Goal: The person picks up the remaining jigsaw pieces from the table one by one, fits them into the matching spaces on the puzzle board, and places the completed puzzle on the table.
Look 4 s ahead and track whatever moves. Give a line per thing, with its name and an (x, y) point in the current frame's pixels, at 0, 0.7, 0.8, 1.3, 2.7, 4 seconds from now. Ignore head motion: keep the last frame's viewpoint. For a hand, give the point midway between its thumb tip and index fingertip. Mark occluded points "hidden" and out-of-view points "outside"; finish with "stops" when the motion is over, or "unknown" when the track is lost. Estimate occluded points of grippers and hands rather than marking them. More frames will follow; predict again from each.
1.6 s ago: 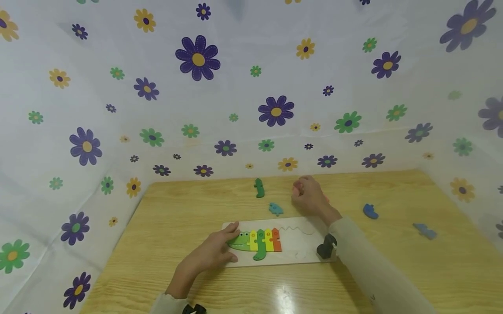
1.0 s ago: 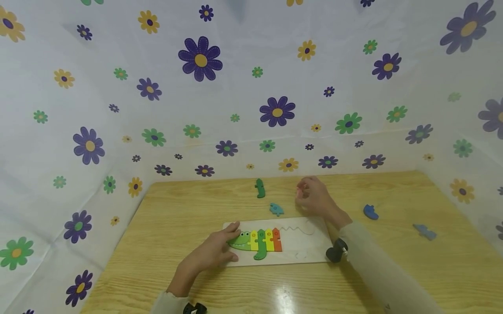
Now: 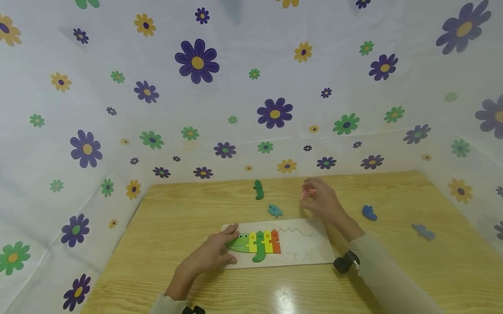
light pink puzzle piece: (304, 194) (309, 195) (310, 195) (315, 196) (328, 204) (325, 206)
right hand: (303, 193) (309, 193) (310, 192) (314, 194) (325, 202) (321, 206)

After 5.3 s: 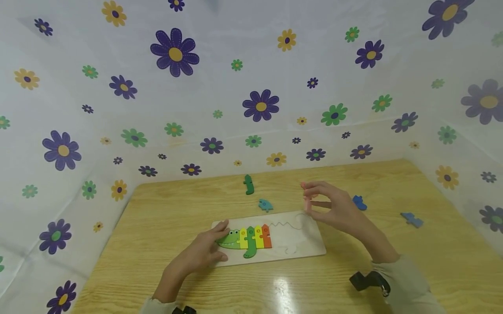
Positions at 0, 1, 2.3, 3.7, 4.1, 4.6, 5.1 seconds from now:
light pink puzzle piece: (308, 204) (302, 209) (293, 214) (288, 219) (286, 221) (283, 225) (281, 228)
right hand: (304, 203) (299, 206) (291, 214) (286, 219) (285, 220) (281, 225) (278, 227)

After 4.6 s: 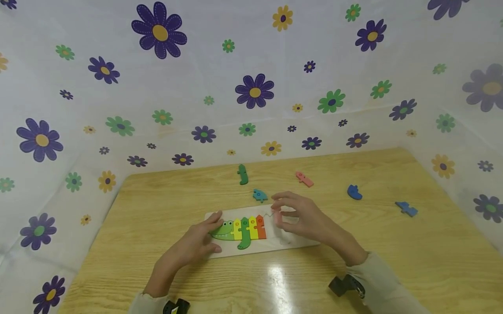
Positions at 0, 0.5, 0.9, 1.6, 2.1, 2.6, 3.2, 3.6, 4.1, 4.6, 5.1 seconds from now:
light pink puzzle piece: (278, 217) (275, 221) (273, 224) (271, 226) stops
right hand: (275, 217) (273, 219) (271, 220) (269, 223) (267, 223) (266, 225) (266, 228) stops

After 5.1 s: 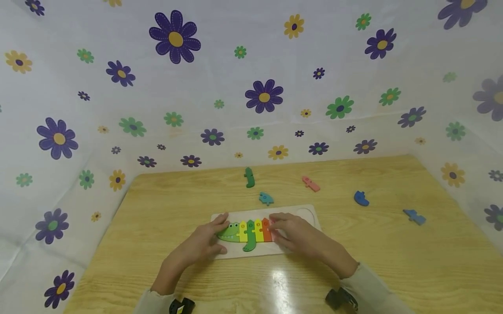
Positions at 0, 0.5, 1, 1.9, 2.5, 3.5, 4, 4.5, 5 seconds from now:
right hand: (272, 232) (273, 228) (281, 220) (290, 210) (298, 204) (308, 192) (309, 188) (306, 184) (305, 184)

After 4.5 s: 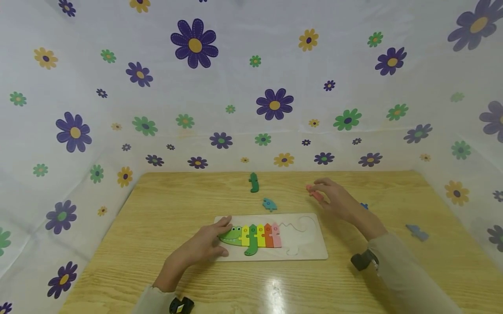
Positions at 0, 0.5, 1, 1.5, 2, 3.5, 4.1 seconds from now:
salmon pink puzzle piece: (315, 194) (315, 193) (314, 192) (315, 193) (316, 193) (325, 192) (329, 192)
right hand: (311, 192) (309, 191) (310, 192) (309, 193) (310, 194) (321, 194) (325, 194)

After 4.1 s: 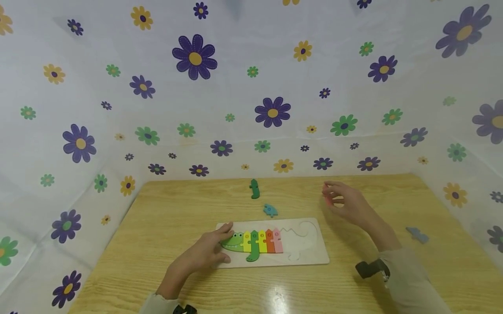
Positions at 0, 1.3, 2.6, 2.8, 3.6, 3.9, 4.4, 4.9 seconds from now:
salmon pink puzzle piece: (328, 196) (336, 200) (336, 204) (335, 204) (328, 208) (327, 209) (325, 210) (323, 210)
right hand: (324, 198) (331, 204) (332, 209) (331, 211) (325, 214) stops

